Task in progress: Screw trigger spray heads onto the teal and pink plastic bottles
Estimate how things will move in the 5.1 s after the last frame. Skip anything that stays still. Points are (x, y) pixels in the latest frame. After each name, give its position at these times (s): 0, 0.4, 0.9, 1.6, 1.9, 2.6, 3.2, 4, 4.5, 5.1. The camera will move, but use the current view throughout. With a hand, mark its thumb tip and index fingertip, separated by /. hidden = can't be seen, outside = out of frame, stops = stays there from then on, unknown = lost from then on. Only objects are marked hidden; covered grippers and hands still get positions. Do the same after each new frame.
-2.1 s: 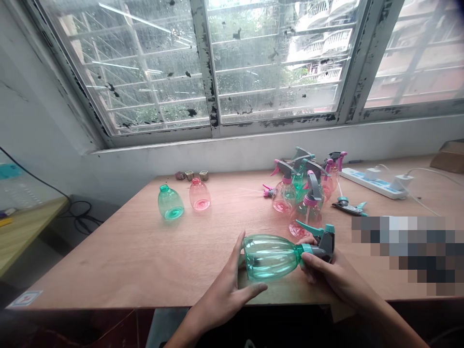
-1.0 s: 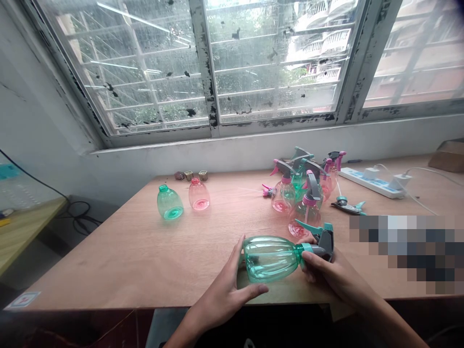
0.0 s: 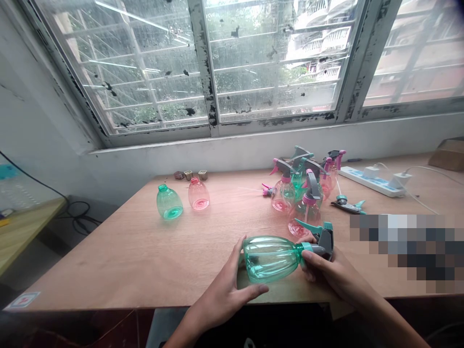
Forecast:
left hand: (267, 290)/(247, 235) (266, 289)/(247, 235) (266, 290)/(248, 235) (266, 291)/(242, 229) (266, 289)/(242, 232) (261, 281)/(242, 236) (262, 285)/(246, 236) (264, 294)/(245, 233) (265, 291)/(248, 238) (264, 289)/(246, 233)
right hand: (302, 249)/(301, 249) (301, 250)/(299, 249) (301, 250)/(300, 250) (301, 249)/(301, 248) (301, 249)/(302, 253) (302, 250)/(309, 265) (305, 246)/(306, 253) stops

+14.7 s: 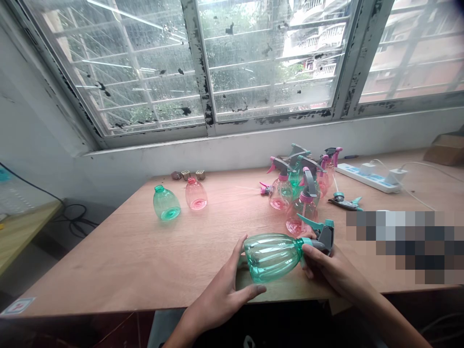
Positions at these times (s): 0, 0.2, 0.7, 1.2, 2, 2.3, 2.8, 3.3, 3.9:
right hand: (302, 244)/(303, 250) (301, 243)/(303, 249) (301, 243)/(302, 249) (301, 244)/(302, 250) (301, 243)/(307, 260) (303, 241)/(306, 253) (303, 241)/(315, 260) (302, 242)/(318, 263) (299, 246)/(316, 271)

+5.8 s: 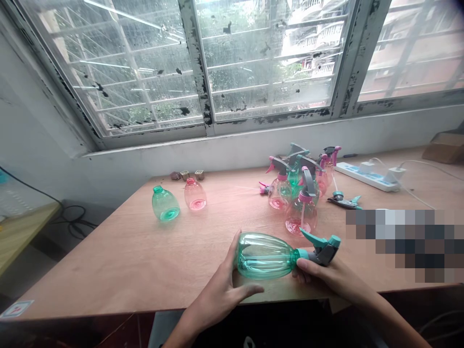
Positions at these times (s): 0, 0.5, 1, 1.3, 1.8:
left hand: (261, 286)/(238, 232) (259, 283)/(238, 230) (252, 269)/(238, 233) (255, 274)/(238, 232) (258, 278)/(234, 231)
right hand: (294, 259)/(299, 279) (291, 265)/(300, 279) (291, 277)/(299, 282) (290, 273)/(298, 278) (291, 277)/(299, 278)

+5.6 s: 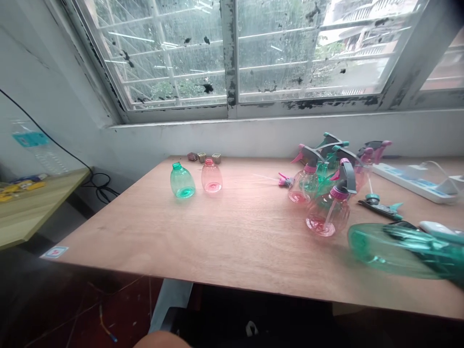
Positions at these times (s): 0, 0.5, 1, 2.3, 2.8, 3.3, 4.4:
teal bottle with trigger spray head: hidden hidden (386, 202) (373, 200) stops
teal plastic bottle: (182, 182) (182, 182) (182, 182) (182, 182) (182, 182) (182, 182) (251, 236)
teal and grey trigger spray head: (380, 208) (380, 208) (380, 208) (380, 208) (376, 230) (370, 265) (314, 246)
pink and grey trigger spray head: (285, 181) (285, 181) (285, 181) (273, 185) (258, 198) stops

